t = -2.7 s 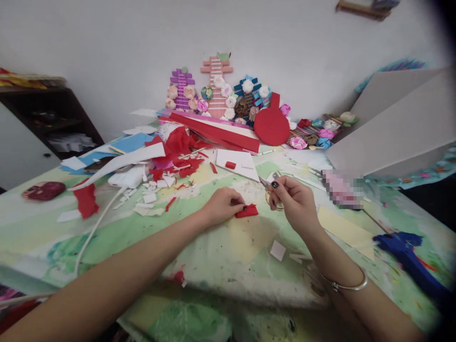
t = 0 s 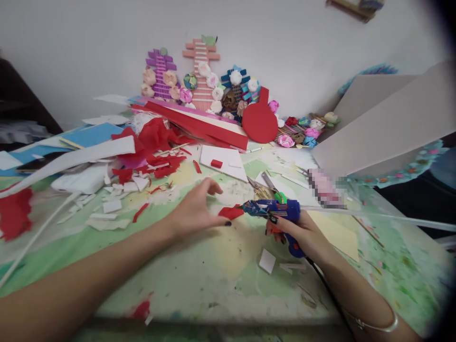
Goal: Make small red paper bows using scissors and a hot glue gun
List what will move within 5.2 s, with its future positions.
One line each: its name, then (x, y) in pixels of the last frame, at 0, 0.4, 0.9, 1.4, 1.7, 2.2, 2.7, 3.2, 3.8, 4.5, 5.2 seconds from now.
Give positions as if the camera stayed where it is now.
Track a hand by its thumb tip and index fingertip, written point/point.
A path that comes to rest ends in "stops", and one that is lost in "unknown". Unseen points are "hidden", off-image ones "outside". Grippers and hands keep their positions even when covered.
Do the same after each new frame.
blue hot glue gun: (279, 215) (270, 217) (265, 216) (266, 216) (265, 216) (264, 215) (273, 213) (277, 213) (265, 217) (276, 214) (272, 217)
left hand: (226, 214)/(218, 193) (229, 218)/(225, 205) (228, 218)/(227, 206) stops
right hand: (271, 218)/(269, 232) (261, 222)/(263, 235) (256, 220)/(260, 234) (258, 220)/(261, 232) (257, 220)/(261, 232) (257, 221)/(261, 233) (263, 218)/(271, 236) (268, 216)/(274, 234) (257, 222)/(259, 231) (267, 219)/(275, 235) (264, 222)/(269, 235)

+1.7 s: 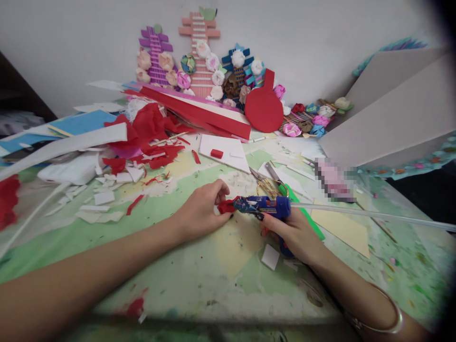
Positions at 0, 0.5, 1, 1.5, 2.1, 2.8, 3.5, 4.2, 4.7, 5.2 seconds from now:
blue hot glue gun: (269, 209) (269, 209) (278, 206) (283, 206) (270, 211) (282, 207) (278, 210) (285, 208) (397, 238) (388, 237)
left hand: (229, 212)/(229, 199) (229, 211)/(229, 198) (227, 213)/(229, 199) (227, 213)/(227, 198) (228, 212)/(229, 198) (227, 212)/(228, 199) (228, 212)/(229, 200) (227, 212)/(229, 202) (227, 211)/(238, 203) (227, 211)/(240, 204)
right hand: (260, 214)/(264, 227) (260, 214)/(265, 227) (267, 211)/(275, 230) (272, 209)/(279, 228) (260, 216)/(263, 225) (271, 213)/(279, 230) (268, 215)/(273, 230) (274, 211)/(279, 227) (366, 239)/(383, 242) (388, 245)/(392, 247)

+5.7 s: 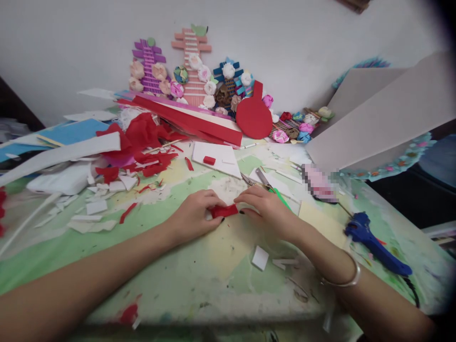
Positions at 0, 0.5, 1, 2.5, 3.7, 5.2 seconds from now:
left hand: (219, 216)/(230, 209) (221, 215)/(228, 210) (218, 216)/(222, 214) (217, 205)/(221, 217) (215, 211)/(212, 216) (223, 210)/(231, 209)
right hand: (245, 206)/(234, 204) (241, 203)/(233, 207) (239, 206)/(233, 211) (238, 211)/(233, 215) (237, 219)/(231, 220) (237, 211)/(230, 202)

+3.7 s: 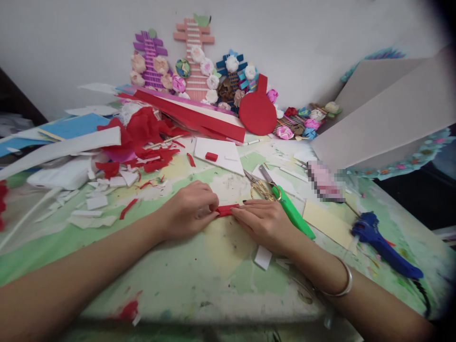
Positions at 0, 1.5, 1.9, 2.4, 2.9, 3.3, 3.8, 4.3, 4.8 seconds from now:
small folded red paper piece: (227, 210) (224, 204) (231, 210) (239, 190) (223, 188) (220, 188) stops
gold-handled scissors: (259, 186) (259, 186) (259, 186) (259, 186) (261, 188) (265, 184) (257, 193) (256, 195) (257, 198)
left hand: (216, 209)/(214, 214) (225, 207)/(233, 207) (236, 214)/(230, 215) (245, 197)/(243, 200) (237, 185)/(232, 188) (234, 182)/(224, 181) (229, 185)/(230, 184) (224, 187)/(230, 186) (223, 187)/(230, 188)
right hand: (240, 217)/(233, 218) (239, 209)/(232, 199) (239, 213)/(237, 195) (301, 151)/(298, 146) (268, 189)/(267, 184) (271, 194)/(267, 178) (241, 207)/(250, 197) (239, 213)/(248, 198) (240, 215)/(266, 210)

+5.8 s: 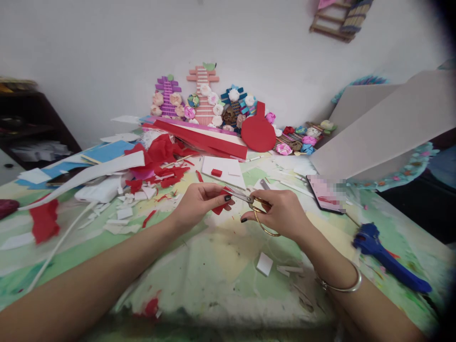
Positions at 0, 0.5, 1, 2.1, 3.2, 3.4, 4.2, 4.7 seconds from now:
small folded red paper piece: (222, 202) (221, 203) (218, 192) (219, 191) hidden hidden (240, 205) (230, 199)
left hand: (232, 198)/(233, 197) (233, 199)/(233, 200) (230, 193)/(226, 196) (225, 193)/(237, 187) (225, 195)/(232, 184) (224, 196)/(232, 185) (238, 216)/(248, 200) (228, 197)/(232, 201)
right hand: (241, 215)/(251, 203) (243, 216)/(254, 204) (244, 204)/(258, 201) (236, 213)/(249, 213) (235, 212)/(250, 215) (234, 213)/(251, 215) (238, 209)/(240, 215) (244, 209)/(252, 204)

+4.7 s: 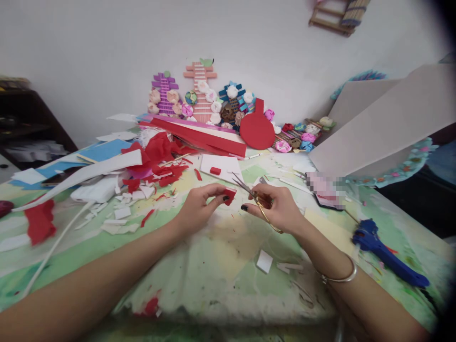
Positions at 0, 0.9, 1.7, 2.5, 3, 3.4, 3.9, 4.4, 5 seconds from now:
right hand: (243, 207)/(251, 202) (239, 212)/(251, 208) (239, 215)/(255, 211) (239, 218)/(254, 210) (239, 217)/(255, 210) (239, 218)/(254, 209) (239, 218)/(255, 209) (240, 216)/(258, 210) (246, 198)/(258, 201)

